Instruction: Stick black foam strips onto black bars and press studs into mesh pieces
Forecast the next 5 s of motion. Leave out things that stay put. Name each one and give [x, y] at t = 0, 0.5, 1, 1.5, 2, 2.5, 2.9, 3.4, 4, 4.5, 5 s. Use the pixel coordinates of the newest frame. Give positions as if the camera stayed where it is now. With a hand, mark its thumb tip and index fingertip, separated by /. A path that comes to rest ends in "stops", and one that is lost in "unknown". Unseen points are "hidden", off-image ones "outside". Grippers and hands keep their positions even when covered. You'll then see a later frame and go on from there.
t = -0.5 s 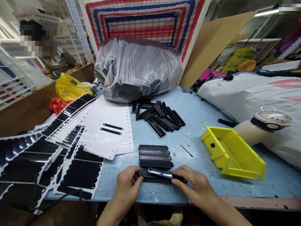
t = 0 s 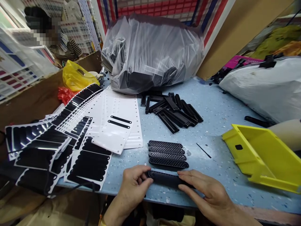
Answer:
left hand: [151, 179]/[153, 169] [150, 179]/[153, 171] [150, 178]/[153, 171] [150, 179]/[153, 171] [150, 178]/[153, 171] [150, 178]/[153, 171] [150, 178]/[153, 172] [151, 171]/[152, 171] [153, 171]/[153, 172] [151, 179]/[153, 173] [151, 172]/[152, 172]

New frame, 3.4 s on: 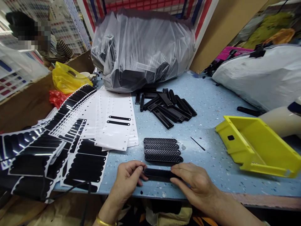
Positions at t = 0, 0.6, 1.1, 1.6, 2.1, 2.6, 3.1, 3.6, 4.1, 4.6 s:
left hand: [146, 168]/[147, 168] [148, 168]/[149, 169] [147, 176]/[148, 169] [146, 169]/[148, 169] [147, 170]/[148, 170] [150, 173]/[148, 171] [151, 166]/[148, 173] [148, 166]/[150, 167] [151, 168]/[150, 169] [152, 169]/[152, 171]

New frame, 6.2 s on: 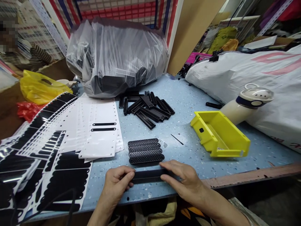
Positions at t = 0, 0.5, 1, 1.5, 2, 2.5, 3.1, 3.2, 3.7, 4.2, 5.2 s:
white backing sheet: [98, 140] [98, 140] [98, 140] [98, 140] [98, 140] [98, 140] [98, 140] [98, 140] [98, 140] [98, 140] [100, 175]
black foam strip: [150, 174] [149, 175] [148, 175] [140, 181] [134, 183] [134, 179] [145, 183] [145, 183] [150, 183] [146, 181] [146, 181]
black foam strip: [103, 129] [103, 129] [103, 129] [103, 129] [103, 129] [103, 129] [103, 129] [103, 129] [103, 129] [103, 129] [105, 156]
black mesh bar: [150, 178] [149, 179] [148, 178] [140, 184] [135, 187] [134, 184] [146, 186] [145, 186] [150, 186] [147, 183] [147, 183]
left hand: [135, 171]/[136, 174] [135, 171]/[136, 173] [134, 171]/[136, 173] [134, 174]/[137, 177] [133, 175]/[137, 177] [133, 175]/[137, 178] [137, 186]/[137, 171] [138, 178]/[137, 171] [137, 172]/[137, 179] [113, 168]/[118, 157] [63, 184]/[73, 178]
right hand: [166, 171]/[160, 165] [168, 177]/[168, 172] [161, 161]/[171, 175] [151, 167]/[162, 179] [143, 172]/[149, 179] [140, 170]/[145, 175] [158, 161]/[160, 172] [171, 160]/[173, 171] [164, 170]/[172, 182] [167, 161]/[171, 173] [112, 193]/[98, 190]

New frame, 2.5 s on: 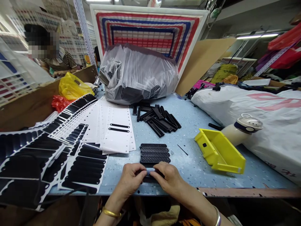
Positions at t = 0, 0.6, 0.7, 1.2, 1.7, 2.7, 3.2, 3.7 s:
white backing sheet: [116, 137] [116, 137] [116, 137] [116, 137] [116, 137] [118, 167] [117, 176] [120, 189]
black foam strip: [150, 171] [160, 176] [160, 176] [163, 177] [161, 174] stops
black foam strip: [119, 130] [119, 130] [119, 130] [119, 130] [119, 130] [119, 152] [120, 158] [125, 168]
black mesh bar: [150, 176] [160, 179] [159, 179] [163, 180] [161, 176] stops
left hand: [146, 171]/[149, 175] [149, 181]/[148, 170] [150, 175]/[148, 171] [148, 170]/[147, 177] [128, 163]/[132, 155] [99, 163]/[101, 162] [106, 162]/[107, 162] [116, 175]/[120, 176]
right hand: [152, 169]/[154, 175] [171, 161]/[171, 171] [181, 162]/[181, 172] [172, 172]/[179, 184] [175, 165]/[177, 178] [129, 182]/[118, 177] [126, 171]/[122, 168] [116, 172]/[121, 185]

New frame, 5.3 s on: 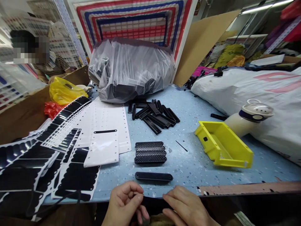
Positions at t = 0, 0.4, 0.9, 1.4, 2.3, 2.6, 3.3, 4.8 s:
black foam strip: [154, 176] [154, 176] [147, 175] [154, 180] stops
black foam strip: [154, 202] [172, 176] [157, 172] [163, 155] [151, 161] stops
black mesh bar: [154, 178] [154, 178] [147, 177] [154, 181] stops
left hand: [143, 192]/[142, 194] [135, 178]/[133, 172] [140, 174]/[140, 178] [137, 164]/[139, 159] [140, 165]/[143, 161] [140, 165]/[143, 161] [139, 164]/[142, 160] [140, 167]/[144, 162]
right hand: [171, 205]/[160, 199] [184, 185]/[177, 179] [166, 176]/[160, 175] [170, 156]/[165, 157] [163, 163]/[157, 161] [163, 165]/[157, 160] [162, 162]/[158, 165] [166, 161]/[159, 159]

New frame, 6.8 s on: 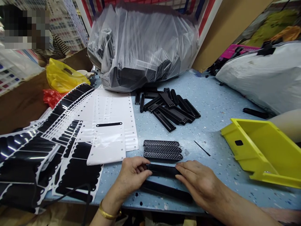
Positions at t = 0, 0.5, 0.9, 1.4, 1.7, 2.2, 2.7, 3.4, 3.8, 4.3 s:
left hand: [150, 171]/[153, 165] [148, 164]/[152, 167] [148, 165]/[152, 167] [150, 164]/[151, 168] [151, 164]/[151, 169] [150, 164]/[151, 170] [152, 165]/[150, 171] [152, 165]/[151, 170] stops
right hand: [181, 173]/[174, 176] [181, 174]/[175, 178] [181, 174]/[179, 182] [181, 174]/[177, 181] [180, 174]/[176, 179] [180, 174]/[173, 171] [180, 174]/[172, 170] [179, 174]/[171, 168] [179, 173]/[175, 170] [189, 162]/[183, 168]

